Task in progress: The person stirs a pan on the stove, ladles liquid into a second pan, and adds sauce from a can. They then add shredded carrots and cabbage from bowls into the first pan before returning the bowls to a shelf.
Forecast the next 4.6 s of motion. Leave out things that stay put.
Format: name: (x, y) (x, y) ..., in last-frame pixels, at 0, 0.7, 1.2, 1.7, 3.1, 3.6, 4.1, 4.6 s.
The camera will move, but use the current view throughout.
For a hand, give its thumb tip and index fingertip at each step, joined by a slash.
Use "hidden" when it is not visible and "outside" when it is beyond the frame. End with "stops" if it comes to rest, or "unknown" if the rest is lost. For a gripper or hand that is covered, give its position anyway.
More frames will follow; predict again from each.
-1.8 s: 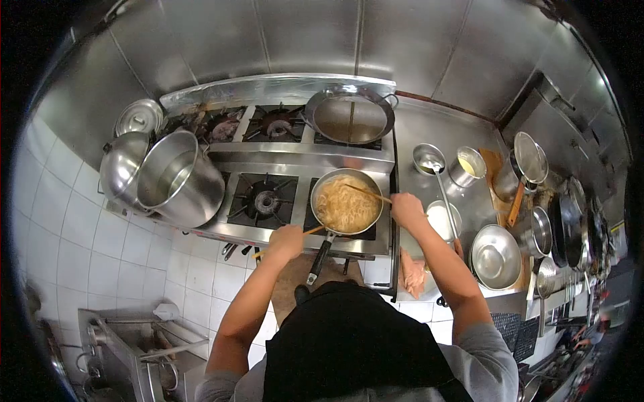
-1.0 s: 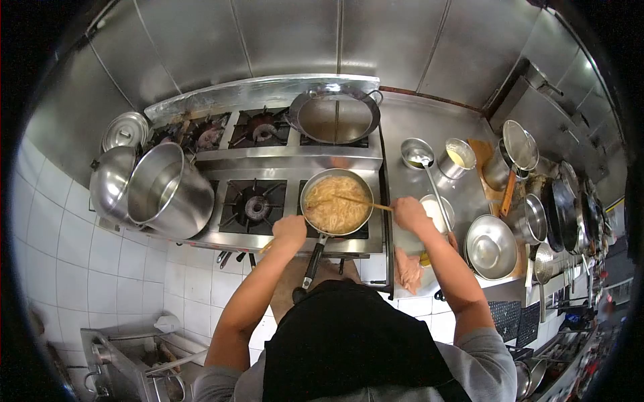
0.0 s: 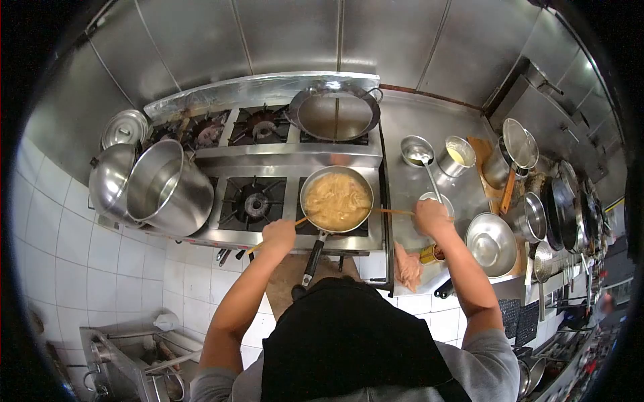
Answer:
long wooden chopstick: (404, 212) (377, 219) (386, 219) (388, 228) (386, 204) (385, 221) (389, 204) (389, 199)
right hand: (421, 216)/(422, 216) (401, 219)/(401, 219) (403, 222)/(403, 223) (409, 228)/(407, 228) (402, 209)/(401, 209) (398, 224)/(399, 223) (417, 211)/(416, 212) (413, 203)/(411, 203)

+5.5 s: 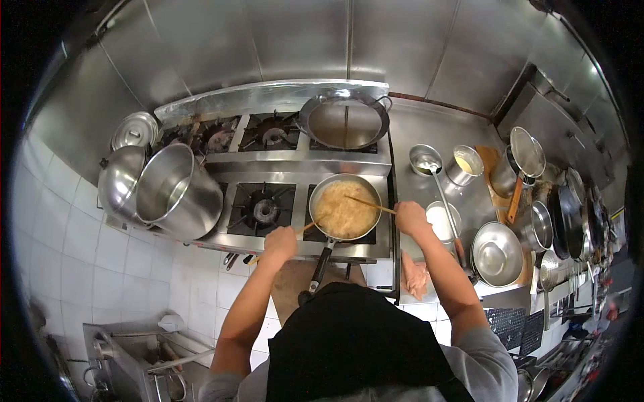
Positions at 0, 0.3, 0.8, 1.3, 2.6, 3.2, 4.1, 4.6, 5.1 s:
long wooden chopstick: (292, 235) (296, 222) (309, 232) (300, 238) (386, 215) (413, 235) (417, 249) stops
long wooden chopstick: (383, 209) (374, 223) (390, 234) (401, 230) (394, 203) (417, 234) (421, 249) stops
silver pan with black handle: (497, 254) (497, 254) (497, 254) (497, 254) (497, 254) (497, 254) (501, 257) (514, 263) (413, 155)
left hand: (290, 241)/(290, 240) (295, 229)/(294, 229) (305, 238)/(304, 240) (295, 246)/(294, 244) (388, 239)/(388, 242) (390, 275)/(390, 274) (379, 280)/(379, 281) (413, 296)/(412, 302) (388, 247)/(388, 245)
right hand: (400, 213)/(401, 214) (388, 227)/(388, 227) (408, 237)/(407, 238) (420, 234)/(418, 234) (398, 258)/(395, 252) (409, 271)/(416, 261) (471, 291)/(471, 295) (459, 312)/(463, 317) (390, 246)/(393, 239)

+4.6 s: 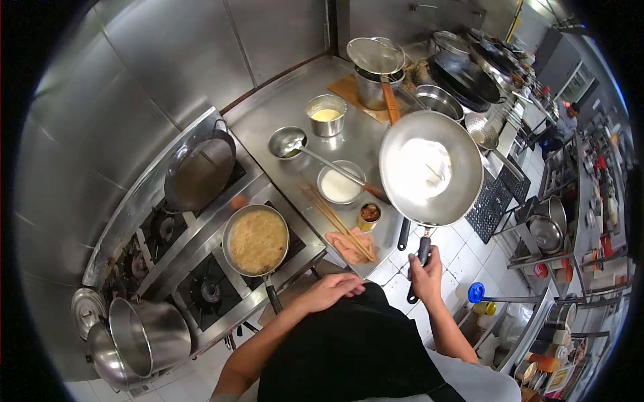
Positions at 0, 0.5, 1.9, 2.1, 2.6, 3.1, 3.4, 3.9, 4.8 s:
silver pan with black handle: (431, 169) (243, 174) (137, 388) (122, 344) (514, 199) (554, 193) (549, 210) (562, 200) (551, 177)
long steel ladle: (327, 163) (327, 163) (340, 151) (426, 166) (491, 317) (532, 305) (544, 280) (567, 257) (568, 225)
left hand: (353, 280)/(360, 282) (287, 268)/(291, 262) outside outside (470, 321)/(458, 339) (533, 241)/(531, 238) (529, 229)/(527, 224) (550, 206)/(547, 203) (541, 185)/(541, 183)
right hand: (412, 255)/(420, 255) (288, 266)/(287, 256) (356, 190)/(360, 190) (426, 215)/(423, 216) (475, 336)/(472, 338) (514, 319)/(511, 322) (529, 293)/(527, 297) (556, 266)/(554, 268) (564, 233)/(563, 236)

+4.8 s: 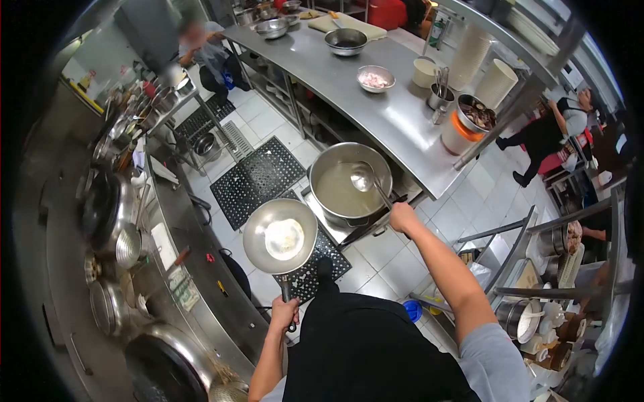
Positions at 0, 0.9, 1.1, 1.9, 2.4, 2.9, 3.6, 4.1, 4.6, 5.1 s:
silver pan with black handle: (280, 236) (271, 202) (275, 195) (308, 181) (304, 180) (283, 190) (280, 191) (305, 181) (309, 181) (289, 190)
long steel ladle: (380, 192) (347, 200) (354, 195) (350, 196) (361, 170) (362, 191) (360, 195) (359, 192) (364, 168) (358, 192)
left hand: (298, 300)/(294, 304) (263, 263)/(259, 265) (265, 256)/(262, 257) (286, 241)/(283, 243) (284, 241)/(280, 241) (268, 251)/(263, 252) (266, 251)/(263, 253) (284, 240)/(281, 242) (286, 241)/(283, 242) (272, 251)/(268, 252)
right hand: (394, 216)/(397, 214) (350, 219)/(349, 226) (362, 221)/(361, 226) (368, 237)/(368, 236) (382, 232)/(389, 211) (358, 216)/(362, 214) (376, 224)/(374, 227) (380, 233)/(379, 227) (388, 229)/(391, 209) (361, 217)/(363, 216)

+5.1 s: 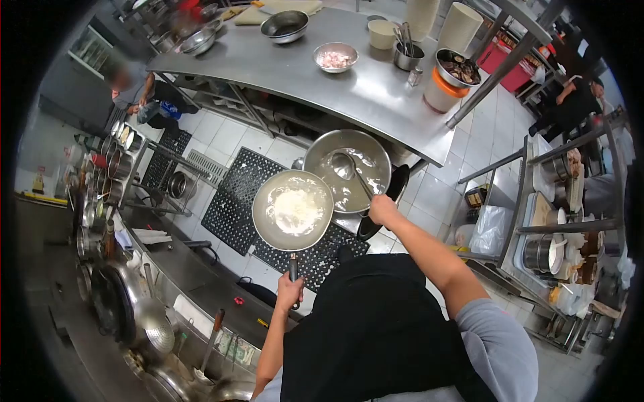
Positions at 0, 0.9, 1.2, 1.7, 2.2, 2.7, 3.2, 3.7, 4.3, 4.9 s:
silver pan with black handle: (293, 210) (287, 208) (314, 193) (420, 211) (520, 299) (528, 367) (516, 398) outside outside outside
long steel ladle: (362, 184) (388, 196) (417, 207) (489, 259) (531, 331) (514, 383) outside outside outside outside
left hand: (303, 278)/(300, 281) (297, 280)/(294, 282) (311, 272)/(308, 274) (377, 291)/(372, 293) (462, 325)/(460, 322) (509, 342)/(512, 339) (519, 368)/(522, 365) (515, 388)/(517, 386) outside outside
right hand: (374, 209)/(376, 206) (418, 225)/(412, 222) (453, 256)/(445, 244) (493, 329)/(505, 310) (501, 392)/(511, 391) outside outside outside outside outside

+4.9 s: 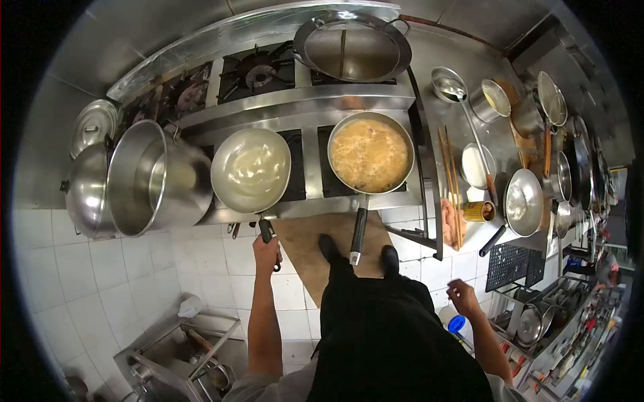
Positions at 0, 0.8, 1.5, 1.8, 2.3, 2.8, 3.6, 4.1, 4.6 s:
yellow gas lighter: hidden hidden hidden hidden (333, 258) (292, 209) (358, 275) (449, 225) (446, 234)
left hand: (277, 238)/(274, 241) (333, 235)/(335, 237) (323, 289)/(316, 290) (296, 280)/(292, 284) (263, 223)/(265, 223) (260, 214)/(264, 214) (270, 282)/(270, 281) (293, 288)/(291, 287) (315, 321)/(314, 319)
right hand: (449, 291)/(450, 286) (491, 377)/(495, 374) outside outside (332, 266)/(329, 263) (290, 210)/(294, 210) (357, 290)/(368, 273) (456, 238)/(470, 230) (485, 178)/(491, 174)

